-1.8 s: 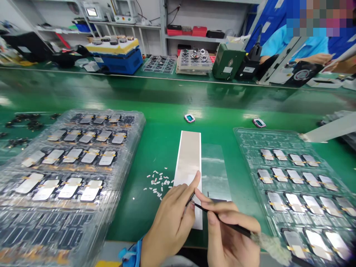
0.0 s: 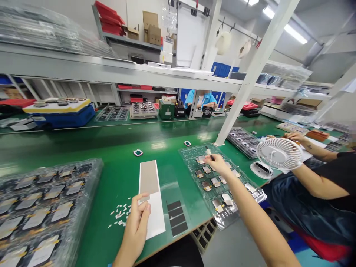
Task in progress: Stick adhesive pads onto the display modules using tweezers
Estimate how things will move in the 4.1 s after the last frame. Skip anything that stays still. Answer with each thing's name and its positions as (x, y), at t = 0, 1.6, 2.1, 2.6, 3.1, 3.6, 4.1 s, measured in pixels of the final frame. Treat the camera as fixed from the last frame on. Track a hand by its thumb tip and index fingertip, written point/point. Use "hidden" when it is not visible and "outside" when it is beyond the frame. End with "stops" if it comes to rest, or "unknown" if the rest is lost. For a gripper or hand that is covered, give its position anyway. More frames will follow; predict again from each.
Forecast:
black tweezers with taped handle: (210, 156) hidden (183, 183) (184, 187) (183, 187) (182, 185) (177, 189)
silver-backed display module: (201, 159) hidden (191, 162) stops
silver-backed display module: hidden outside (106, 247) (160, 202) (162, 205) (156, 204) (150, 205)
left hand: (148, 202)/(149, 197) outside (105, 231)/(103, 233) (167, 214)/(170, 213) (164, 215)/(168, 215) (158, 204)/(162, 201) (152, 204)/(160, 197)

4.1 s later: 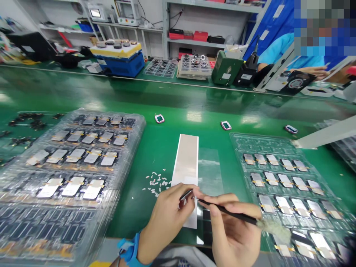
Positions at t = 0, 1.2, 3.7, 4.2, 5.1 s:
black tweezers with taped handle: (245, 218) (229, 207) hidden hidden (235, 198)
silver-backed display module: (186, 195) (188, 189) hidden hidden (286, 148)
silver-backed display module: (72, 187) (72, 187) (72, 188) (66, 189) (200, 206)
left hand: (189, 195)/(200, 192) (186, 192)/(192, 168) (69, 189)/(74, 178) (75, 184)/(68, 181) (202, 217)/(210, 216)
right hand: (215, 204)/(227, 209) (205, 196)/(215, 199) unknown

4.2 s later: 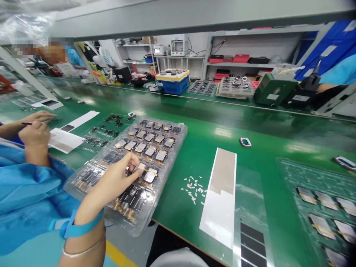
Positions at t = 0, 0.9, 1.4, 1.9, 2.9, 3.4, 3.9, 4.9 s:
black tweezers with taped handle: hidden (287, 234) (285, 234) (313, 249) (302, 256) (295, 251) (294, 252) (292, 248)
silver-backed display module: (135, 170) (241, 226) (241, 226) (237, 218) (230, 209) (232, 205) stops
left hand: (142, 167)/(137, 165) (240, 240)/(250, 244) (241, 239)/(247, 245) (235, 222)/(246, 224) (229, 211)/(242, 204) (230, 211)/(240, 189) stops

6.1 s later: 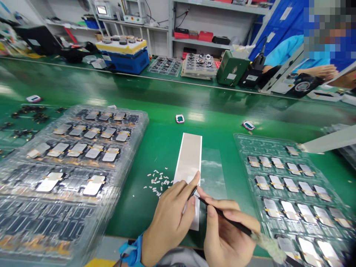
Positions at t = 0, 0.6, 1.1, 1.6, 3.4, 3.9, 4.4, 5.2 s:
black tweezers with taped handle: (240, 226) (239, 227) (244, 223) (214, 210) hidden hidden (248, 201) (252, 201)
silver-backed display module: (192, 193) (192, 194) (192, 196) (196, 204) hidden hidden hidden (283, 150)
silver-backed display module: (50, 181) (50, 181) (50, 181) hidden hidden (45, 182) (15, 190) (198, 219)
left hand: (191, 196)/(200, 172) (192, 198)/(201, 172) (191, 195)/(202, 175) (195, 204)/(203, 182) (68, 199)/(76, 179) (53, 177)/(42, 184) (37, 184)/(18, 198) (199, 219)/(203, 224)
right hand: (212, 206)/(228, 217) (211, 206)/(225, 217) (215, 205)/(231, 214) (209, 211)/(206, 211) unknown

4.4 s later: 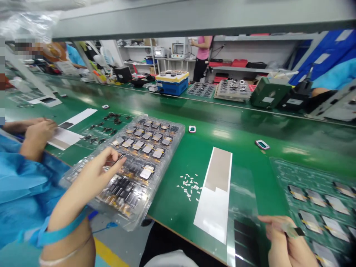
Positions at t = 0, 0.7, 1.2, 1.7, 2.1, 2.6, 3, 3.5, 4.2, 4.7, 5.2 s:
black tweezers with taped handle: (286, 228) (292, 228) (318, 243) (329, 242) (339, 242) (296, 215) (250, 193) (269, 197) (313, 258) (311, 255) (323, 259)
silver-backed display module: (118, 159) (229, 224) (233, 228) (232, 229) (234, 230) (223, 212) (214, 203) (212, 194) (254, 226) (256, 223) (251, 220)
clear film sheet with black adhesive pads: (244, 219) (244, 219) (244, 219) (244, 219) (244, 219) (244, 219) (244, 219) (244, 219) (244, 219) (244, 219) (253, 215)
left hand: (126, 159)/(116, 165) (227, 229)/(232, 235) (226, 233)/(236, 237) (225, 234)/(236, 235) (228, 235)/(235, 239) (217, 216)/(223, 219) (211, 208)/(216, 212) (210, 204)/(218, 201) (241, 238)/(256, 250) (245, 237)/(258, 244) (244, 227)/(254, 228)
right hand: (272, 222)/(260, 221) (261, 212)/(264, 214) (284, 223)/(291, 227) unknown

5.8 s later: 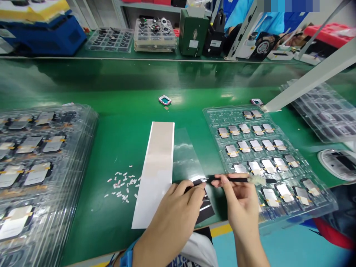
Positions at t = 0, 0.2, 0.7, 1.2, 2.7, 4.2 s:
black tweezers with taped handle: (240, 179) (245, 180) (221, 191) (197, 200) (186, 195) (182, 212)
silver-backed display module: (193, 186) (191, 187) (164, 187) (150, 187) (146, 182) (154, 203)
clear film sheet with black adhesive pads: (191, 174) (184, 170) stops
left hand: (194, 198)/(207, 192) (191, 191)/(198, 186) (167, 191)/(177, 180) (154, 185)/(164, 166) (147, 185)/(154, 158) (157, 205)/(161, 170)
right hand: (223, 177)/(228, 177) (229, 176)/(233, 176) (194, 186)/(205, 188) (172, 189)/(180, 196) (165, 186)/(171, 191) (174, 209)/(168, 209)

